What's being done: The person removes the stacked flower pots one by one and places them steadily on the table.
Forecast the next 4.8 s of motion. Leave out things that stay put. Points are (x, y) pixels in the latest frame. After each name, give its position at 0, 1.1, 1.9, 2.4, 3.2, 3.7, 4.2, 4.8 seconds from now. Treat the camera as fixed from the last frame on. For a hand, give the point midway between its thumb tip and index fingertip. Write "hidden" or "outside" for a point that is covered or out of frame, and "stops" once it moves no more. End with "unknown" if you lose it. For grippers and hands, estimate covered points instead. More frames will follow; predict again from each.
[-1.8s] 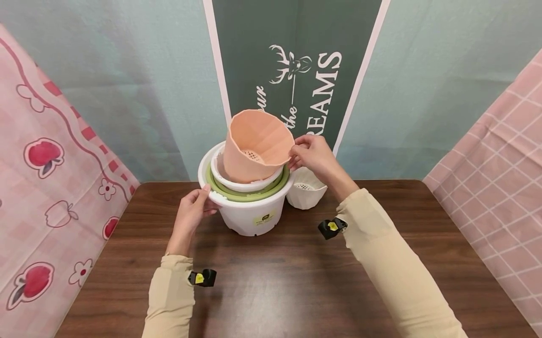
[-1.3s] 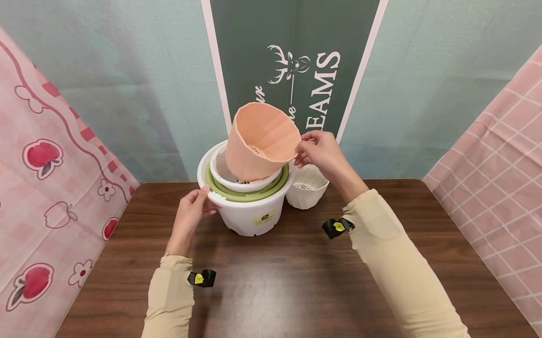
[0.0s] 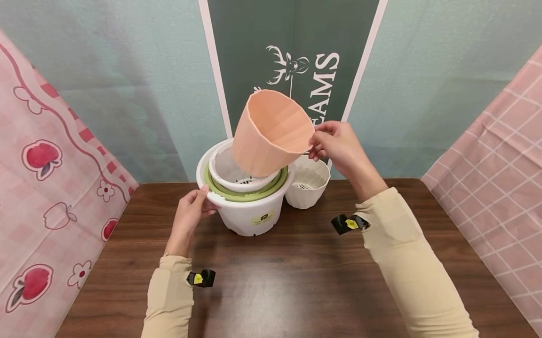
peach ribbed flower pot: (272, 133) (283, 144) (300, 151) (311, 157) (324, 171) (329, 178) (329, 191) (327, 205)
right hand: (317, 134) (330, 142) (346, 145) (358, 148) (372, 163) (378, 169) (374, 182) (368, 196)

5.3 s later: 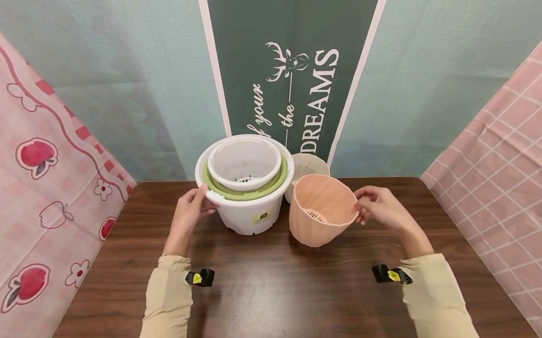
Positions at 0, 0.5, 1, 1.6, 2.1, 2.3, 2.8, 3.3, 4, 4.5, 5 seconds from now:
peach ribbed flower pot: (323, 209) (315, 220) (312, 224) (309, 222) stops
right hand: (361, 203) (351, 213) (347, 218) (345, 217) (344, 217) (343, 217) (343, 216) (342, 216) (342, 210) (340, 205) (336, 198)

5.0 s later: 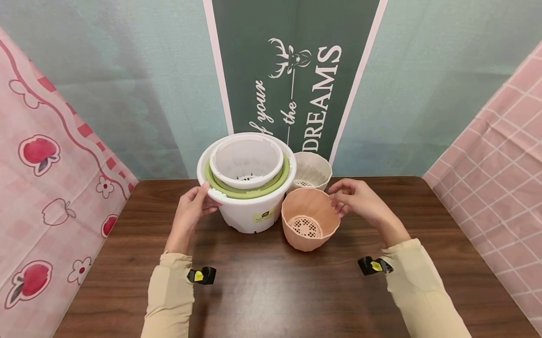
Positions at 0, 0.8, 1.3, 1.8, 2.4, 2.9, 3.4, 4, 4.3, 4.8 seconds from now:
right hand: (338, 196) (326, 187) (320, 180) (317, 176) (310, 172) (300, 166) (293, 162) (286, 164) stops

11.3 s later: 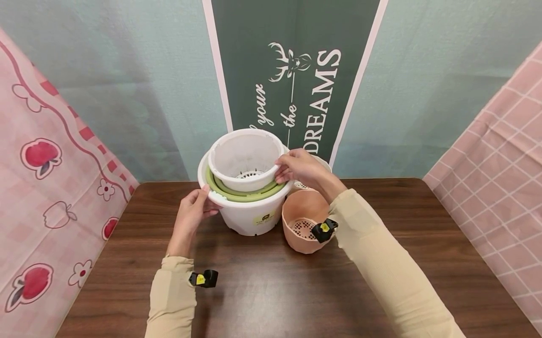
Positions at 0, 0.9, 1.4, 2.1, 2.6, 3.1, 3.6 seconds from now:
medium white flower pot: (246, 161) (244, 155) (245, 150) (246, 147) (248, 143) (249, 139) (257, 135)
right hand: (280, 165) (281, 160) (285, 156) (289, 153) (293, 151) (297, 148) (304, 144)

